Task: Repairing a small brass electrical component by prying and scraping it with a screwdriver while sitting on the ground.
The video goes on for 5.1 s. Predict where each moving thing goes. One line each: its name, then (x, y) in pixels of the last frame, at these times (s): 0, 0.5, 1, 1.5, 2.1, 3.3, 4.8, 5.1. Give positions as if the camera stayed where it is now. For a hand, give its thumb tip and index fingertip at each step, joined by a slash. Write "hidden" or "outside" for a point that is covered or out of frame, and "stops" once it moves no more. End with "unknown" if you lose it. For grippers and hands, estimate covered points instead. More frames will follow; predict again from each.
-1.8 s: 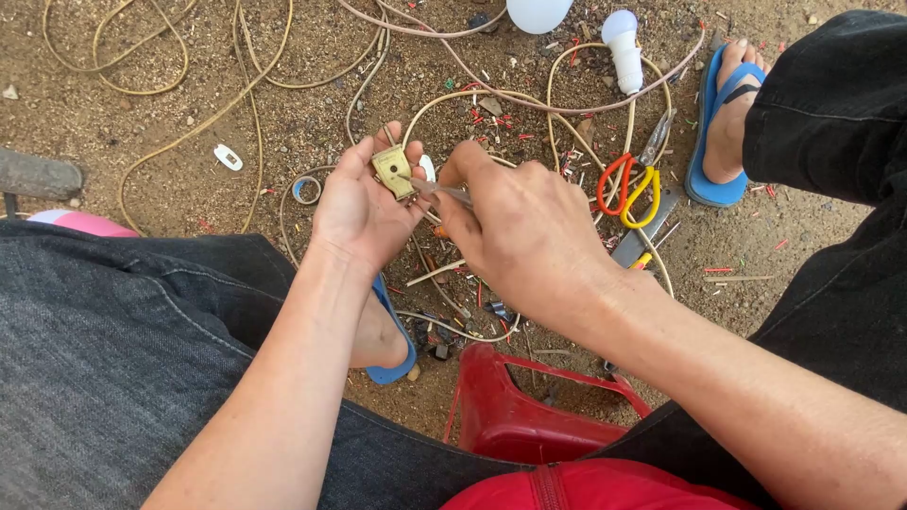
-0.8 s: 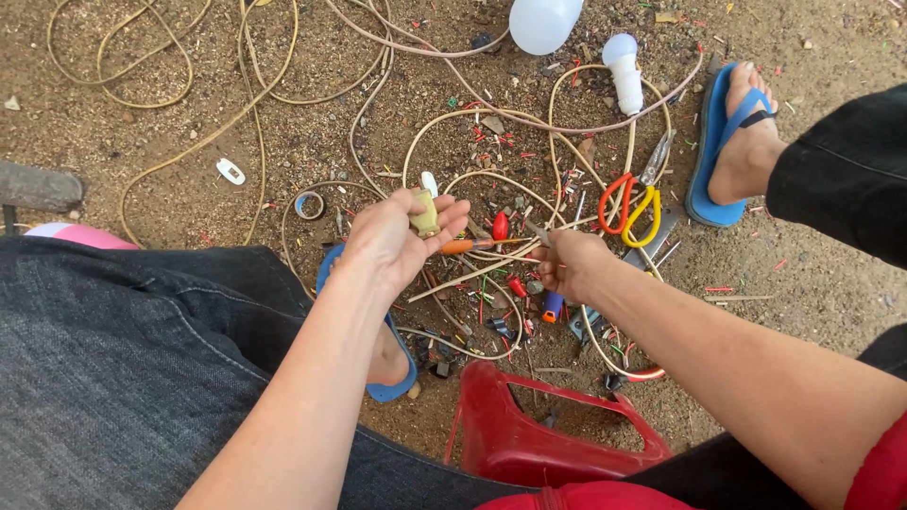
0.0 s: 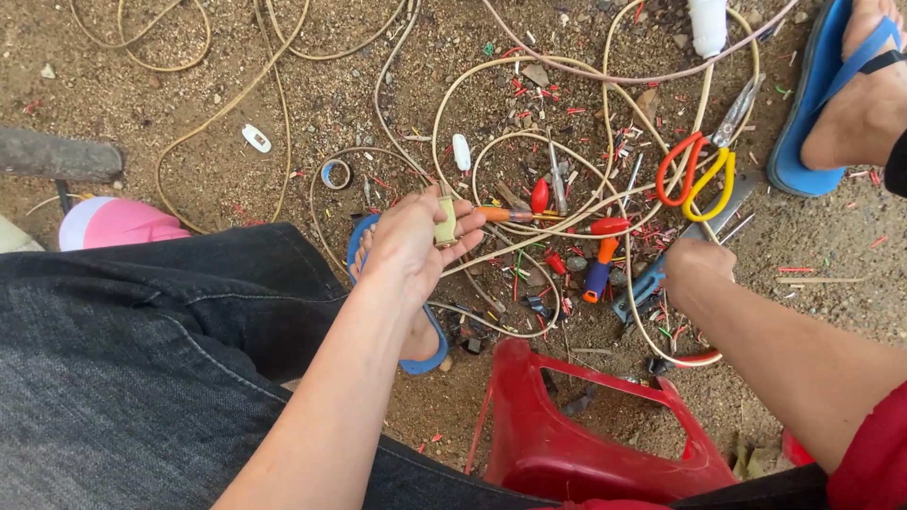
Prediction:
yellowish two-pin electrical plug: (445, 221) (446, 227) (454, 206) (413, 178) (367, 173) (405, 210) (414, 236) (419, 248)
large orange and purple screwdriver: (607, 251) (611, 243) (590, 271) (553, 255) (563, 271) (534, 298) (530, 314) (525, 310)
left hand: (439, 215)/(435, 190) (437, 221)/(440, 197) (446, 200)/(448, 172) (428, 132)/(410, 126) (346, 110)/(359, 125) (389, 182)/(427, 187) (397, 198)/(434, 240) (403, 220)/(438, 256)
right hand: (700, 244)/(695, 265) (597, 259)/(621, 274) (580, 263)/(594, 279) (609, 283)/(568, 280) (594, 263)/(573, 321) (544, 294)/(542, 342) (545, 346)/(537, 330) (544, 326)/(549, 303)

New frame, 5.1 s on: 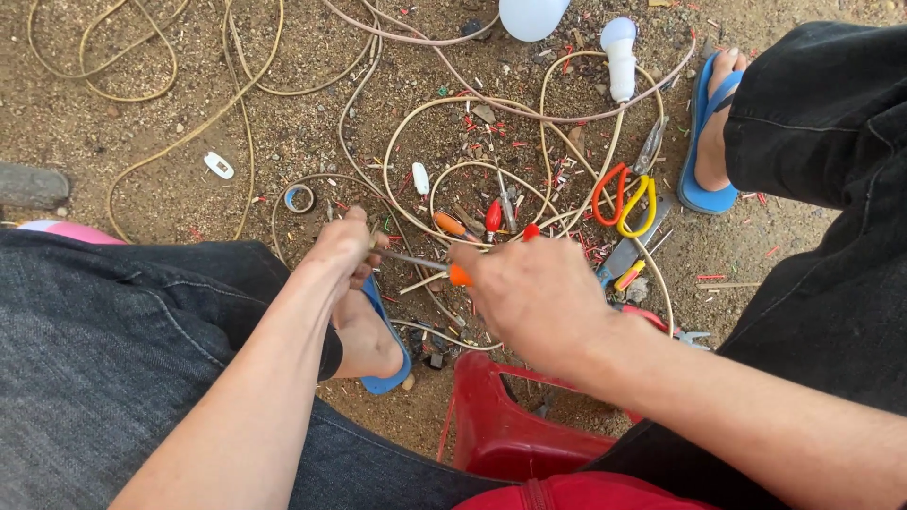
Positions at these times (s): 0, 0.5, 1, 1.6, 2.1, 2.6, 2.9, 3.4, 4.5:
yellowish two-pin electrical plug: (371, 239) (353, 213) (352, 208) (350, 201) (349, 201) (349, 201) (358, 205) hidden (338, 177)
large orange and purple screwdriver: (461, 273) (462, 266) (451, 298) (466, 247) (462, 282) (461, 246) (466, 268) (466, 278) (463, 239)
left hand: (356, 214)/(389, 247) (334, 178)/(378, 185) (350, 222)/(377, 262) (317, 165)/(372, 168) (349, 194)/(377, 240) (321, 165)/(375, 179) (341, 170)/(386, 191) (368, 214)/(386, 254) (314, 153)/(347, 136)
right hand: (475, 283)/(479, 263) (486, 257)/(444, 292) (462, 317)/(473, 296) (492, 238)/(459, 250) (472, 303)/(482, 285) (482, 223)/(458, 247) (471, 262)/(440, 291) (482, 285)/(470, 263) (479, 221)/(438, 268)

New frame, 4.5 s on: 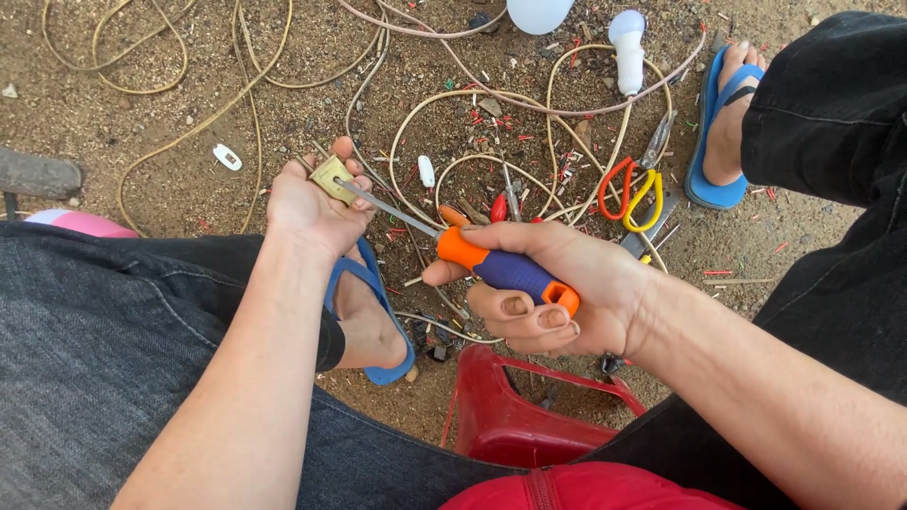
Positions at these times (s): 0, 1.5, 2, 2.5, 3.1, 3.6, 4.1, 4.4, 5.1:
yellowish two-pin electrical plug: (335, 180) (351, 212) (350, 210) (354, 205) (357, 202) (351, 202) (346, 203) (353, 199) (364, 217)
large orange and purple screwdriver: (459, 246) (471, 264) (460, 266) (462, 258) (466, 259) (454, 303) (462, 267) (459, 262) (463, 285)
left hand: (311, 156)/(344, 139) (318, 179)/(377, 185) (327, 188)/(361, 172) (331, 182)/(362, 167) (317, 164)/(377, 174) (356, 222)/(364, 262) (322, 176)/(364, 170) (327, 171)/(365, 161) (343, 183)/(382, 218)
right hand: (475, 229)/(433, 276) (468, 276)/(471, 281) (464, 246)/(428, 289) (470, 237)/(439, 275) (471, 237)/(439, 276) (456, 316)/(470, 297) (462, 250)/(445, 296) (465, 240)/(434, 286) (451, 293)/(462, 293)

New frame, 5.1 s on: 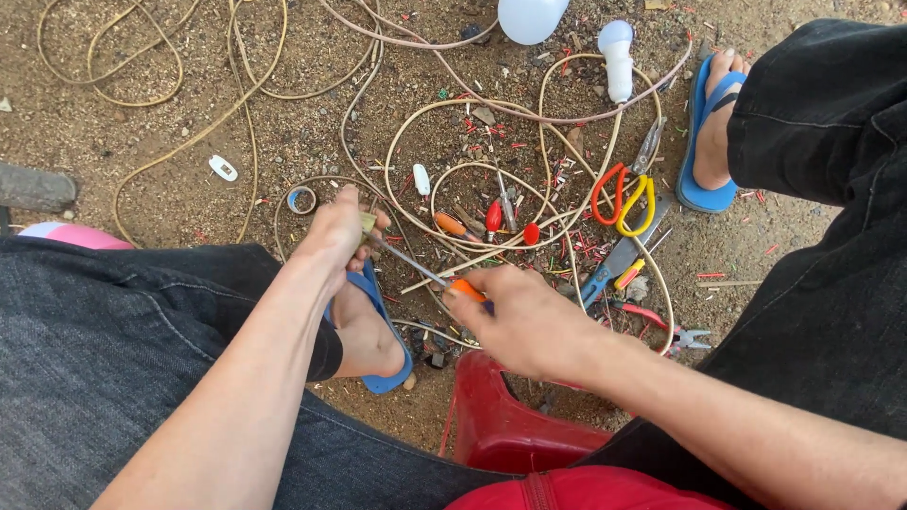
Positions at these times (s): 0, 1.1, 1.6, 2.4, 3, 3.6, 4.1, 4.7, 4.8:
yellowish two-pin electrical plug: (367, 224) (340, 183) (402, 190) (460, 203) (461, 200) (464, 157) (460, 180) (445, 176) (439, 176)
large orange and purple screwdriver: (465, 290) (476, 254) (498, 188) (500, 159) (495, 162) (511, 148) (506, 149) (523, 151) (517, 152)
left hand: (346, 190)/(385, 225) (316, 152)/(366, 147) (380, 165)/(400, 161) (448, 168)/(452, 168) (451, 166)/(456, 165) (474, 172)/(471, 133) (458, 155)/(464, 146) (425, 143)/(447, 174) (422, 143)/(436, 181)
right hand: (453, 299)/(464, 299) (478, 261)/(472, 277) (482, 228)/(488, 196) (476, 190)/(493, 161) (487, 184)/(495, 147) (491, 175)/(509, 134) (478, 179)/(499, 141) (488, 181)/(500, 156) (481, 180)/(496, 156)

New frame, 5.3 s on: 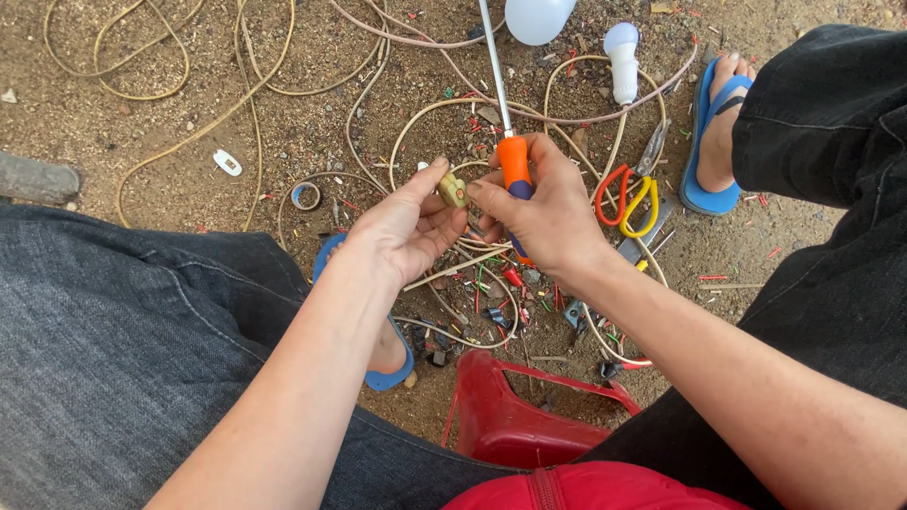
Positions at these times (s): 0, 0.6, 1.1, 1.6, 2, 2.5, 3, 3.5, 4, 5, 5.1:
yellowish two-pin electrical plug: (452, 190) (468, 198) (394, 167) (388, 184) (383, 194) (373, 198) (374, 208) (374, 217) (375, 222) (371, 217) (373, 215)
large orange and purple screwdriver: (513, 157) (529, 155) (514, 208) (492, 250) (491, 253) (489, 263) (485, 271) (483, 271) (494, 264) (475, 279) (478, 275)
left hand: (443, 156)/(442, 189) (462, 163)/(458, 189) (373, 139)/(374, 140) (366, 158)/(375, 146) (336, 148)/(366, 154) (354, 162)/(366, 165) (357, 173)/(368, 178) (357, 181)/(371, 186) (364, 186)/(377, 193) (352, 183)/(363, 187) (351, 181)/(361, 184)
right hand: (478, 187)/(495, 158) (505, 179)/(515, 156) (513, 214)/(497, 221) (492, 253)/(486, 270) (489, 255)/(488, 283) (483, 265)/(480, 286) (478, 276)/(482, 279) (485, 284)/(490, 258) (496, 277)/(494, 252) (467, 262)/(447, 299) (470, 254)/(440, 295)

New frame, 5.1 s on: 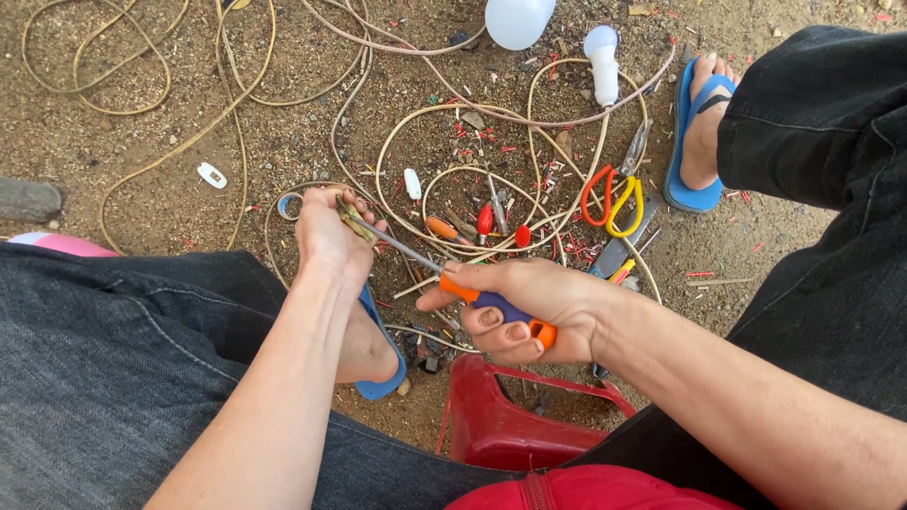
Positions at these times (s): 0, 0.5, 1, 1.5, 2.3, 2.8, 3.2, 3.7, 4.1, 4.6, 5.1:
yellowish two-pin electrical plug: (357, 224) (349, 216) (356, 228) (357, 233) (370, 219) (376, 210) (381, 216) (392, 220) (400, 223) (397, 210) (385, 197)
large orange and purple screwdriver: (459, 285) (455, 281) (451, 291) (460, 286) (481, 264) (508, 266) (516, 245) (516, 245) (516, 245) (516, 245) hidden
small orange-handled screwdriver: (451, 232) (451, 232) (451, 232) (451, 232) (451, 232) (451, 232) (451, 232) (451, 232) (444, 214) (437, 145) (431, 149)
left hand: (334, 191)/(344, 193) (324, 191)/(336, 190) (331, 203)/(339, 203) (328, 205)/(338, 204) (352, 180)/(362, 189) (361, 182)/(368, 195) (361, 189)/(372, 207) (374, 191)/(383, 209) (382, 191)/(393, 207) (382, 181)/(400, 187) (374, 128)/(390, 155)
right hand: (451, 263)/(423, 304) (456, 261)/(414, 292) (440, 288)/(431, 324) (465, 300)/(467, 274) (486, 285)/(486, 262) (530, 275)/(521, 263) (498, 195)/(508, 201) (494, 199)/(503, 199) (448, 218)/(458, 203) (440, 155)/(447, 133) (444, 165)/(463, 140)

